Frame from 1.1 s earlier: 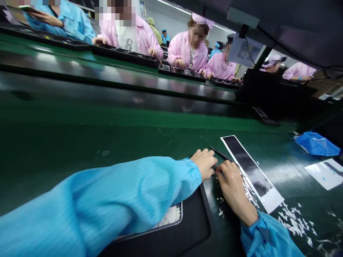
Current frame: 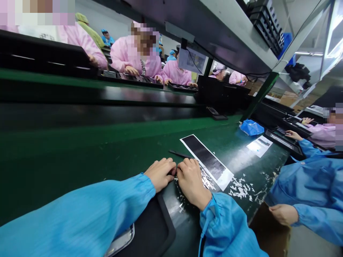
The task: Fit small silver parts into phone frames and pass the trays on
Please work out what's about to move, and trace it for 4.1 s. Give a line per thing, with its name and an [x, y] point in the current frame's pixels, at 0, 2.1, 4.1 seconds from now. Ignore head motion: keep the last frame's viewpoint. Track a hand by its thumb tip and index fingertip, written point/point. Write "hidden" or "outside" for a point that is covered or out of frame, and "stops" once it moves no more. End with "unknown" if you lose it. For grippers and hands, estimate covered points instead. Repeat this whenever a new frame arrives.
small silver strip part: hidden [69, 231] [86, 226]
left hand: [172, 176]/[172, 177] [57, 239]/[70, 240] [78, 231]/[80, 239]
right hand: [177, 170]/[180, 171] outside [242, 191]/[242, 190]

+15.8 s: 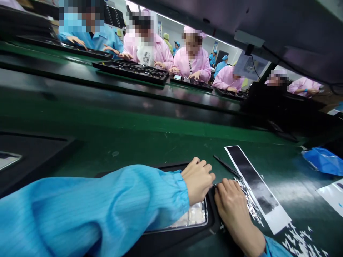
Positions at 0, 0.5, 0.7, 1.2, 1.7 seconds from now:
small silver strip part: hidden [224, 181] [222, 183] [210, 195] [211, 199]
left hand: [212, 185]/[209, 185] [223, 182]/[225, 183] [221, 180]/[223, 184] [208, 195]/[204, 201] [200, 200]/[199, 206]
right hand: [220, 189]/[218, 198] [227, 182]/[225, 186] [225, 182]/[223, 188] [214, 196]/[214, 207] [217, 198]/[214, 203]

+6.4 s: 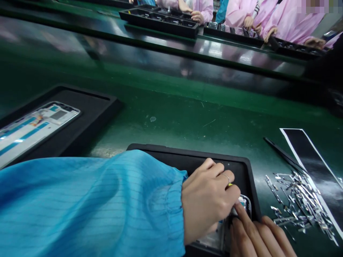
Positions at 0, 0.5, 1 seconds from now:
left hand: [225, 193]/[225, 205] [224, 195]/[226, 207] [242, 202]/[234, 203]

